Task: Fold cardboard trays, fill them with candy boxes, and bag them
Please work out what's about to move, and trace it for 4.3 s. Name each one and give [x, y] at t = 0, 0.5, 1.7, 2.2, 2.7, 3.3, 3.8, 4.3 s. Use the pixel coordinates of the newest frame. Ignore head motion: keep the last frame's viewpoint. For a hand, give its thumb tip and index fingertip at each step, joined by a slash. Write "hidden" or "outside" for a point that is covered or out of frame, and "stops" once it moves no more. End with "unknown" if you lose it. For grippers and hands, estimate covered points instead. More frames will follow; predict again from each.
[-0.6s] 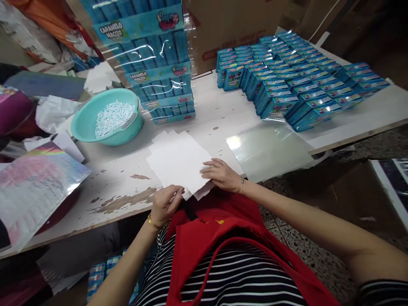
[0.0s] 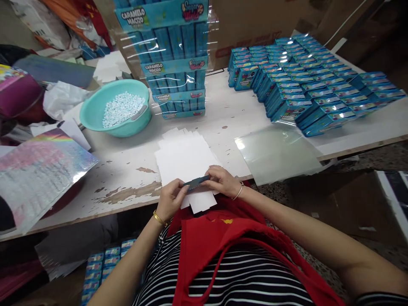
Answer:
blue and white cardboard tray: [189, 165] [186, 155] [191, 168] [195, 166] [198, 158] [198, 159] [196, 158] [198, 155]
left hand: [188, 186]/[186, 192] [182, 174]/[184, 175] [176, 202]/[184, 196] [193, 189]/[191, 193] [200, 186]/[201, 186] [202, 196]/[205, 187] [192, 181]/[181, 162] unknown
right hand: [201, 182]/[206, 183] [214, 183]/[248, 150] [216, 185]/[214, 189] [223, 185]/[214, 183] [219, 187]/[208, 181] [218, 191]/[210, 176] [219, 184]/[207, 175] [208, 182]/[204, 179]

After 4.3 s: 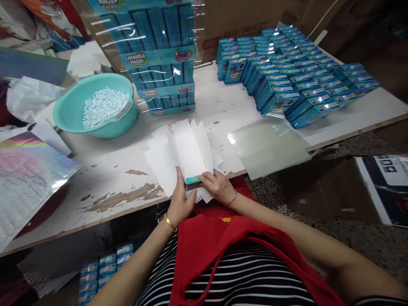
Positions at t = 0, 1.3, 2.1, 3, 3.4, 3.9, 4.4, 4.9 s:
blue and white cardboard tray: [190, 154] [187, 151] [189, 166] [189, 169] [189, 163] [186, 158] stops
right hand: [202, 182]/[198, 179] [205, 164]/[205, 144] [202, 166]/[199, 156] [204, 155]/[201, 155] [208, 146]/[202, 149] [201, 172]/[196, 158] [202, 168]/[197, 157] [206, 166]/[204, 167]

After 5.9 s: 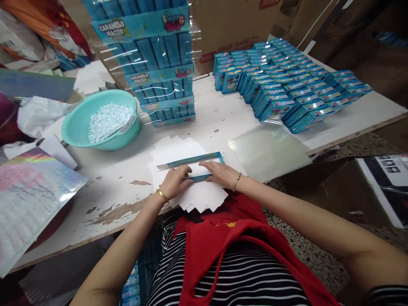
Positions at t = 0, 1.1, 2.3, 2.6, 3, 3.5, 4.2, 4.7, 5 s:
blue and white cardboard tray: [191, 169] [200, 171] [201, 169] [200, 170] [202, 160] [202, 157] [202, 156] stops
left hand: [191, 180]/[190, 175] [192, 194]/[194, 190] [205, 198]/[206, 189] [207, 195]/[207, 196] [197, 190]/[194, 173] [196, 177]/[190, 170] [200, 184]/[204, 177] [202, 178]/[184, 158] [204, 173]/[183, 157]
right hand: [208, 178]/[200, 165] [209, 193]/[212, 190] [224, 208]/[213, 190] [227, 216]/[215, 190] [215, 182]/[211, 181] [211, 175]/[208, 166] [204, 182]/[204, 176] [211, 181]/[210, 166] [208, 181]/[205, 171]

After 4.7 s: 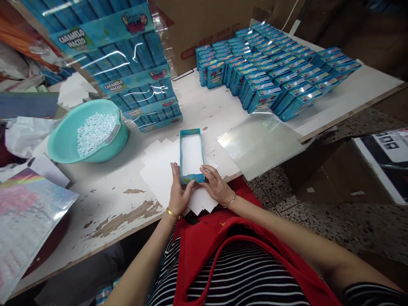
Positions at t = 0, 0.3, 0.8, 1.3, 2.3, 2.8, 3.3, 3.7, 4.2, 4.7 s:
blue and white cardboard tray: [192, 156] [193, 156] [191, 155] [192, 153] [234, 139] [234, 140] [236, 135] [231, 140] stops
bunch of three blue candy boxes: [263, 97] [263, 97] [263, 97] [263, 97] [263, 97] [250, 86] [243, 72] [237, 112] [245, 108] [249, 110]
left hand: [193, 181]/[172, 162] [194, 175]/[171, 162] [191, 181]/[195, 182] [194, 180]/[195, 177] [263, 94]/[258, 69] [260, 93]/[255, 70] [248, 81]/[245, 33] [240, 122]/[249, 92] [246, 121]/[254, 92] [240, 125]/[260, 100]
right hand: [202, 182]/[198, 168] [199, 183]/[195, 173] [199, 179]/[198, 183] [199, 177]/[201, 164] [248, 145]/[245, 140] [247, 147]/[246, 139] [251, 151]/[250, 136] [247, 148]/[245, 137] [243, 149]/[241, 138] [242, 149]/[241, 139]

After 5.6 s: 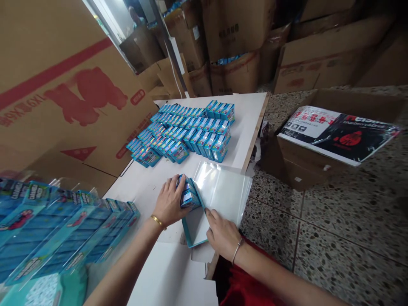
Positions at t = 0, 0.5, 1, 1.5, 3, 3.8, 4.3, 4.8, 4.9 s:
blue and white cardboard tray: [195, 222] [194, 222] [195, 220] [196, 218] [173, 244] [153, 288] stops
bunch of three blue candy boxes: [187, 194] [179, 194] [179, 194] [179, 194] [159, 214] [134, 256] stops
bunch of three blue candy boxes: [177, 152] [177, 152] [169, 161] [127, 219] [173, 255] [152, 298] stops
clear plastic bag: [222, 194] [222, 194] [222, 194] [222, 194] [222, 194] [222, 194] [220, 195] [218, 202] [218, 203]
left hand: [191, 210]/[186, 178] [181, 151]/[162, 136] [173, 166]/[160, 148] [136, 232]/[95, 196] [146, 261]/[164, 237] outside/[210, 305] [206, 255]/[206, 247] [201, 232]/[198, 226] [200, 230]/[199, 228]

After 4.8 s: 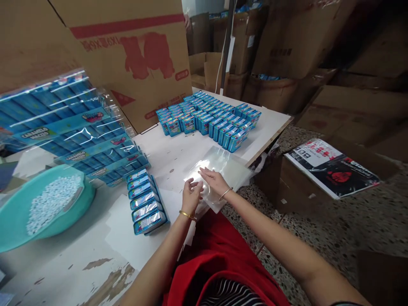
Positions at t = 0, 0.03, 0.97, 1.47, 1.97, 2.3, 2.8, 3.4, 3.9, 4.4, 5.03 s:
blue and white cardboard tray: [149, 209] [149, 209] [149, 209] [149, 209] [149, 209] [150, 212] [141, 239] [124, 287] [155, 279] [159, 277] [162, 257]
bunch of three blue candy boxes: [140, 184] [140, 184] [140, 184] [140, 184] [140, 184] [142, 188] [131, 208] [112, 243] [156, 233] [162, 232] [164, 219]
bunch of three blue candy boxes: [147, 212] [147, 212] [147, 212] [147, 212] [147, 212] [149, 216] [136, 251] outside [149, 305] [156, 305] [159, 278]
clear plastic bag: [216, 178] [216, 178] [215, 174] [209, 179] [205, 187] [178, 194] [178, 191] [167, 195] [180, 194] [174, 196] [171, 189]
left hand: [202, 182]/[198, 182] [202, 182]/[199, 183] [205, 162]/[202, 171] [199, 196]/[204, 195] [200, 191]/[204, 189] [119, 202]/[137, 201] unknown
right hand: [201, 173]/[197, 172] [201, 173]/[196, 172] [235, 155]/[226, 145] [200, 183]/[197, 181] [202, 170]/[198, 162] [175, 198]/[170, 192] [172, 209]/[165, 210] [169, 218]/[162, 218] [164, 211]/[163, 216] [160, 209]/[161, 213] [164, 201]/[160, 203]

